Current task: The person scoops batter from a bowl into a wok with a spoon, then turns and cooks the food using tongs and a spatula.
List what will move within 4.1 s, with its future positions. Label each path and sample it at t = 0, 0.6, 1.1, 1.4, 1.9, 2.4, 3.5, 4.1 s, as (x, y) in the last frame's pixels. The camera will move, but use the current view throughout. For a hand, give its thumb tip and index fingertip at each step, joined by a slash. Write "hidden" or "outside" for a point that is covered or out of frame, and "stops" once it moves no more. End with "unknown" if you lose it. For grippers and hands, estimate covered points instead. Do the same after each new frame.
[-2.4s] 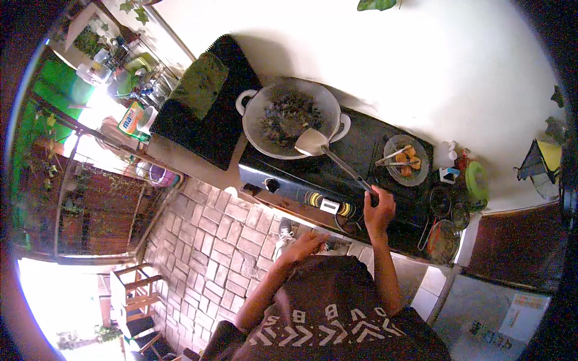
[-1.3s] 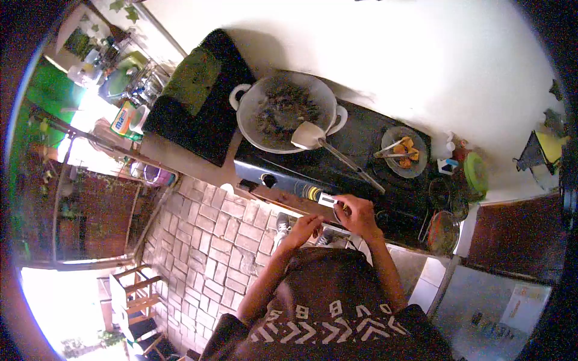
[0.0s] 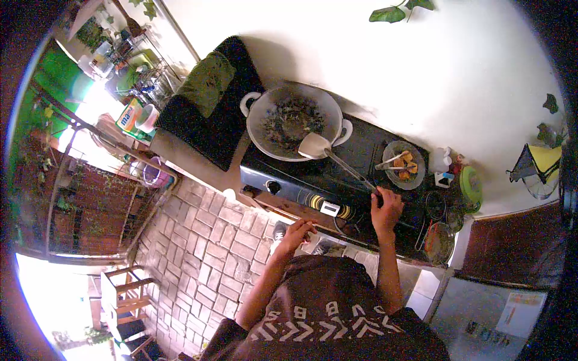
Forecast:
left hand: (310, 222)/(315, 221) (311, 219)/(316, 221) (307, 198)/(309, 207) (300, 203)/(296, 211) (285, 206)/(280, 215) (310, 217)/(301, 227) (407, 266)/(405, 266) (413, 266)/(410, 261)
right hand: (374, 195)/(380, 188) (374, 199)/(381, 187) (348, 203)/(350, 198) (331, 211)/(331, 206) (345, 203)/(350, 196) (347, 200)/(347, 194) (467, 250)/(469, 254) (466, 255)/(467, 260)

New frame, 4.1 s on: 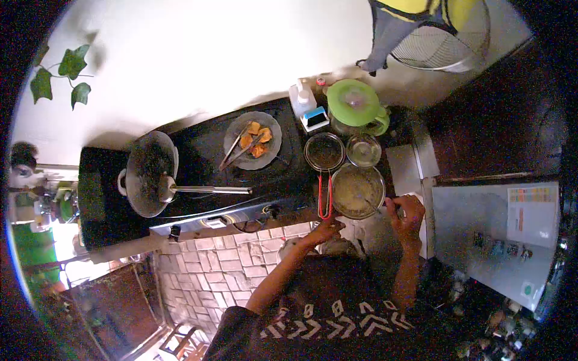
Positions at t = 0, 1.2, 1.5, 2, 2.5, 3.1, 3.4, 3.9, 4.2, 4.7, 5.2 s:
steel batter bowl: (357, 191) (357, 191) (357, 190) (360, 211) (355, 267) (169, 249) (118, 247) (112, 231) (109, 227) (112, 222) (112, 222)
metal spoon: (370, 204) (370, 204) (370, 204) (373, 218) (371, 269) (153, 255) (125, 269) (115, 257) (117, 250) (122, 247) (123, 245)
left hand: (343, 226)/(343, 219) (349, 213)/(343, 204) (351, 207)/(343, 196) (354, 223)/(340, 203) (338, 270)/(337, 237) (168, 271)/(151, 239) (123, 266)/(109, 247) (118, 254)/(103, 236) (117, 248)/(98, 232) (115, 244)/(102, 227) (113, 242)/(101, 223)
right hand: (388, 200)/(394, 205) (381, 212)/(388, 215) (374, 208)/(381, 209) (375, 217)/(376, 210) (375, 263)/(374, 259) (168, 270)/(160, 266) (130, 275)/(124, 273) (122, 265)/(116, 264) (125, 261)/(120, 259) (132, 260)/(126, 260) (132, 256)/(126, 257)

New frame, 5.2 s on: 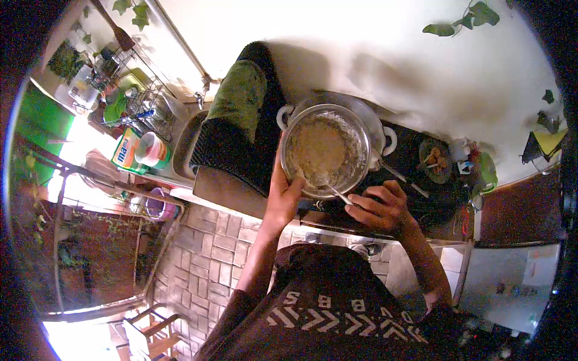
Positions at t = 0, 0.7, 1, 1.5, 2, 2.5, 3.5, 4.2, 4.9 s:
steel batter bowl: (325, 151) (322, 144) (323, 146) (326, 147) (326, 144) (334, 136) (319, 130) (310, 133) (287, 177)
metal spoon: (334, 190) (330, 184) (330, 189) (329, 191) (333, 182) (351, 162) (348, 138) (349, 139) (347, 151)
left hand: (303, 178)/(286, 140) (303, 172)/(283, 132) (303, 172)/(283, 133) (304, 172)/(284, 133) (309, 168)/(290, 131) (314, 161)/(297, 116) (300, 156)/(280, 119) (294, 164)/(272, 128) (272, 204)/(247, 177)
right hand: (361, 210)/(354, 208) (346, 210)/(343, 202) (345, 211)/(342, 205) (344, 214)/(341, 208) (353, 200)/(348, 195) (377, 154)/(370, 159) (388, 130)/(376, 135) (386, 144)/(374, 144) (360, 165)/(357, 155)

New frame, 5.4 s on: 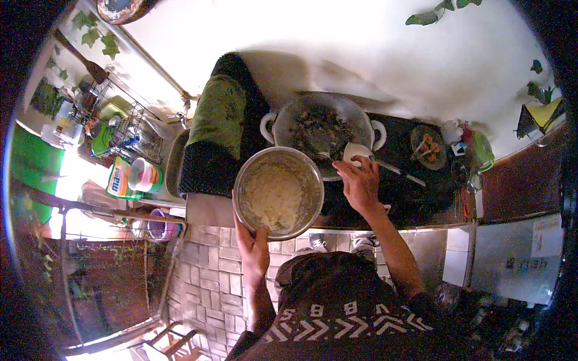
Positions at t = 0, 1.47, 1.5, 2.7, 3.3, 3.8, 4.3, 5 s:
steel batter bowl: (278, 193) (277, 195) (277, 195) (283, 198) (280, 199) (284, 200) (315, 207) (401, 220)
metal spoon: (333, 160) (335, 159) (335, 159) (334, 160) (337, 158) (352, 148) (335, 210) (416, 217)
left hand: (265, 228)/(239, 196) (264, 233)/(238, 200) (264, 233)/(238, 201) (269, 230)/(248, 200) (268, 231)/(249, 201) (272, 232)/(254, 203) (295, 234)/(283, 207) (376, 241)/(366, 214)
right hand: (345, 174)/(339, 164) (352, 178)/(347, 166) (352, 178)/(347, 166) (351, 173)/(345, 164) (350, 168)/(345, 158) (374, 167)/(370, 158) (360, 219)/(354, 215) (425, 214)/(427, 205)

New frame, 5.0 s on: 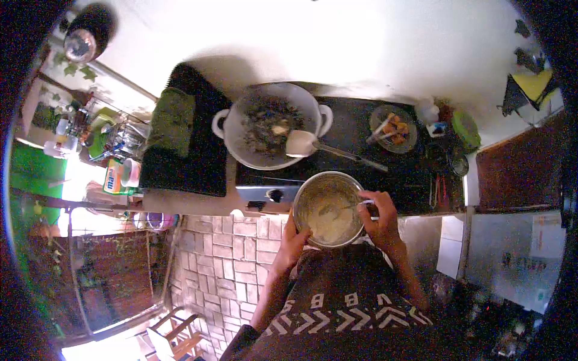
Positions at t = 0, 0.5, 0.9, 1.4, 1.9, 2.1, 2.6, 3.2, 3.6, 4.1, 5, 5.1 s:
long metal spatula: (336, 152) (336, 152) (336, 152) (336, 152) (336, 152) (331, 151) (333, 151) (338, 128) (317, 133) (329, 134) (325, 83) (318, 101)
steel batter bowl: (330, 209) (409, 225) (462, 233) (450, 195) stops
metal spoon: (350, 207) (445, 218) (483, 236) (463, 207) (463, 207) (463, 207) (463, 207) (463, 207) (463, 207) (463, 207) hidden hidden
metal tongs: (381, 133) (381, 133) (381, 133) (381, 133) (381, 133) (381, 133) (381, 133) (381, 133) (381, 133) (385, 132) (280, 152) (249, 158)
left hand: (310, 230)/(302, 202) (387, 237)/(380, 213) (438, 237)/(442, 219) (404, 222)/(409, 217) (364, 213)/(369, 214) (346, 208)/(348, 206) (287, 199)/(292, 196) (360, 164)/(358, 153) (369, 148)/(357, 133) (376, 143)/(367, 136) (272, 181)/(265, 179) (245, 185)/(240, 185)
right hand: (362, 205)/(363, 194) (422, 233)/(422, 222) (472, 247)/(469, 249) (452, 213)/(449, 213) (439, 185)/(447, 180) (361, 167)/(360, 153) (351, 171)/(350, 158) (344, 163)/(342, 151) (347, 166)/(332, 159) (363, 161)/(350, 164) (357, 124)/(331, 126) (340, 138)/(325, 140)

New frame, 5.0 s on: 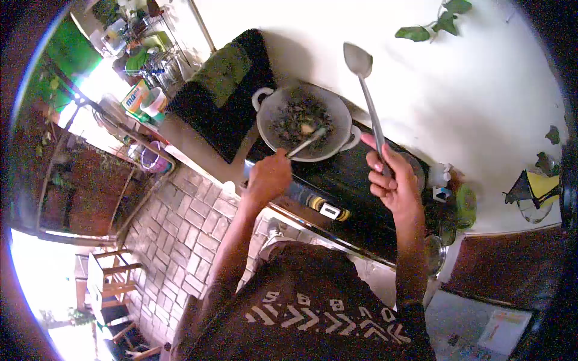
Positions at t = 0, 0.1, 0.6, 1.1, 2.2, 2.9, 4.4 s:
long metal spatula: (370, 106) (357, 119) (354, 141) (332, 148) (324, 151) (322, 149) (327, 140)
metal tongs: (304, 144) (278, 135) (261, 117) (258, 117) stops
left hand: (286, 165)/(280, 162) (262, 157)/(257, 155) (242, 132)/(239, 128) (240, 132)/(238, 128) stops
right hand: (388, 144)/(365, 138) (367, 152)/(352, 149) (343, 162)/(349, 146) (327, 166)/(331, 152) (319, 166)/(320, 158) (320, 165)/(321, 155) (329, 146)/(331, 142)

